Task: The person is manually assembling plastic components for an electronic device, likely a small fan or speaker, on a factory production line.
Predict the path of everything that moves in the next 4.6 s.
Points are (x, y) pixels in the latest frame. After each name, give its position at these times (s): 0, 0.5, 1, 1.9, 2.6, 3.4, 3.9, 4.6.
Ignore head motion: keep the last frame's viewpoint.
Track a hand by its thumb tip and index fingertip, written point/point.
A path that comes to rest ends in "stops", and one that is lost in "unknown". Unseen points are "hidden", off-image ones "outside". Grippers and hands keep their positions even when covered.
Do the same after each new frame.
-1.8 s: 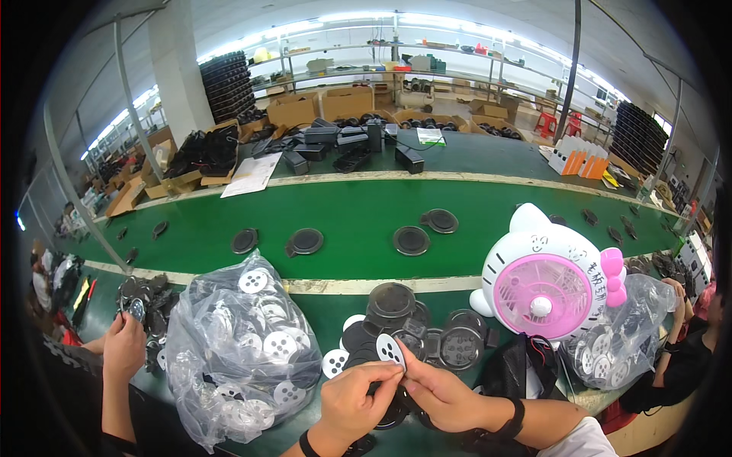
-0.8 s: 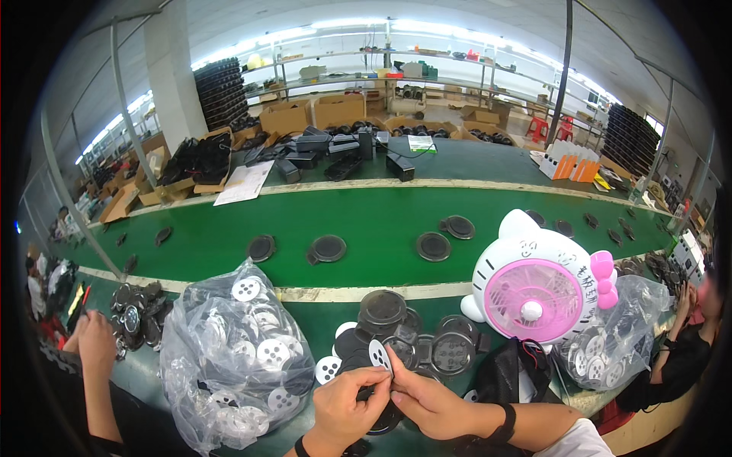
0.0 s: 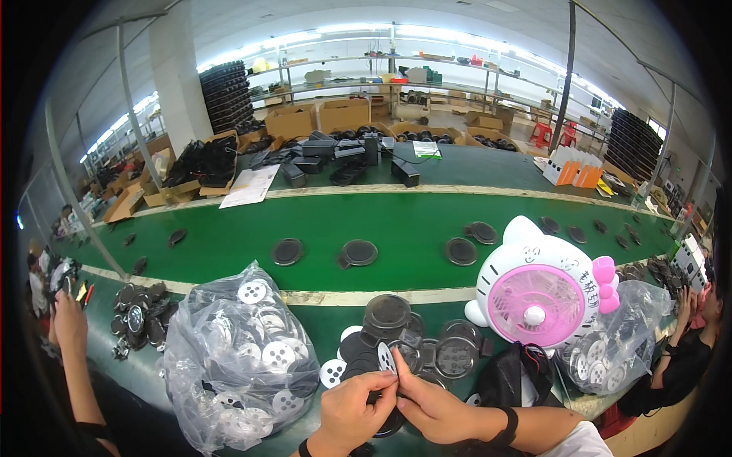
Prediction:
black round adhesive pad: (388, 361) (409, 391) (423, 398) (526, 371) (406, 386) (382, 396) (388, 370) (325, 349)
white round backing paper with holes: (387, 361) (396, 378) (408, 397) (466, 398) hidden hidden hidden hidden
smoky translucent round plastic cover: hidden hidden hidden (441, 390) hidden hidden hidden (417, 399)
left hand: (395, 383)/(382, 380) (395, 407)/(363, 399) (395, 402)/(369, 398) (463, 421)/(462, 418) (403, 406)/(388, 386) (400, 423)/(381, 369) (382, 399)/(380, 354) (302, 355)/(313, 323)
right hand: (400, 404)/(397, 350) (403, 415)/(384, 355) (417, 421)/(391, 373) (531, 383)/(503, 345) (407, 374)/(371, 369) (409, 409)/(405, 406) (407, 393)/(418, 390) (423, 412)/(393, 382)

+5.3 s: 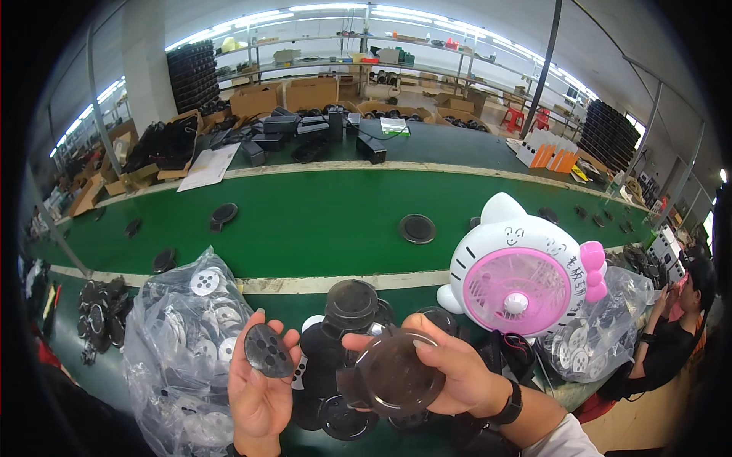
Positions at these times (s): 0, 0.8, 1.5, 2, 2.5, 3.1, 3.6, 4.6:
black round adhesive pad: (268, 351) (294, 377) (298, 395) (306, 374) (331, 373) (346, 391) (363, 394) (360, 392)
smoky translucent round plastic cover: (400, 371) (417, 356) (411, 366) (412, 370) (408, 390) (397, 384) (382, 392) (363, 387)
left hand: (251, 362)/(257, 317) (244, 386)/(299, 342) (256, 393)/(304, 350) (263, 358)/(315, 340) (354, 400)/(320, 355) (349, 423)/(303, 375) (359, 422)/(333, 383) (377, 412)/(345, 378)
right hand: (420, 341)/(398, 342) (463, 309)/(398, 287) (469, 303)/(380, 304) (459, 328)/(369, 328) (457, 368)/(354, 372) (446, 374)/(356, 354) (422, 437)/(354, 348) (373, 431)/(351, 347)

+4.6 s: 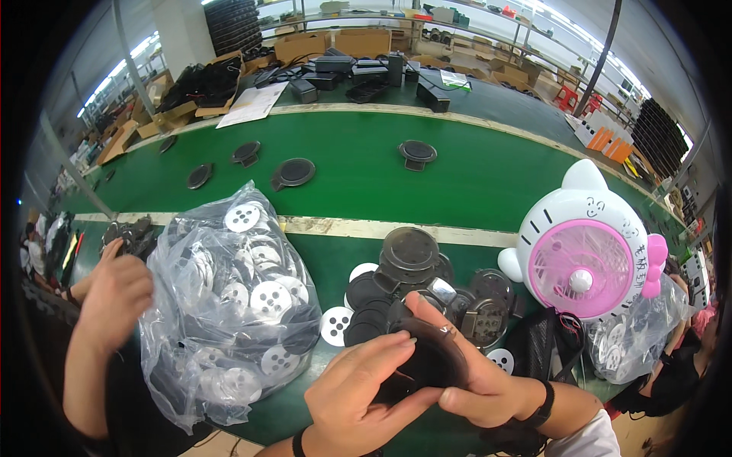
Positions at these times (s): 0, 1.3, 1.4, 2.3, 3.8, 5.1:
black round adhesive pad: (421, 360) (420, 378) (419, 379) (414, 372) hidden (427, 385)
smoky translucent round plastic cover: (430, 354) (422, 360) (421, 361) hidden (420, 391) (428, 373)
left hand: (433, 384)/(409, 341) (396, 380)/(387, 365) (394, 379)/(386, 363) (390, 374)/(377, 358) (402, 413)/(387, 427) (403, 393)/(386, 383)
right hand: (430, 407)/(418, 304) (444, 384)/(401, 334) (444, 384)/(401, 335) unknown

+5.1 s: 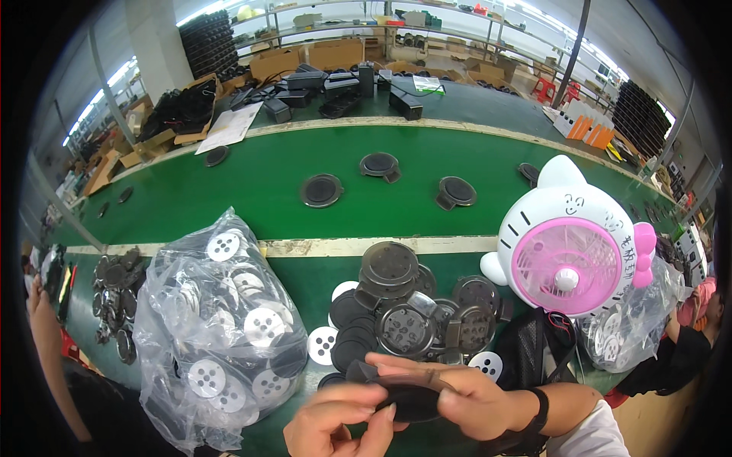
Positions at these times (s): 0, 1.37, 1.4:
black round adhesive pad: (408, 401) (362, 357) (357, 356)
left hand: (386, 410)/(366, 401) (377, 396)/(346, 336) (370, 397)/(338, 333)
right hand: (434, 406)/(380, 370) (442, 424)/(385, 363) (446, 422)/(385, 359)

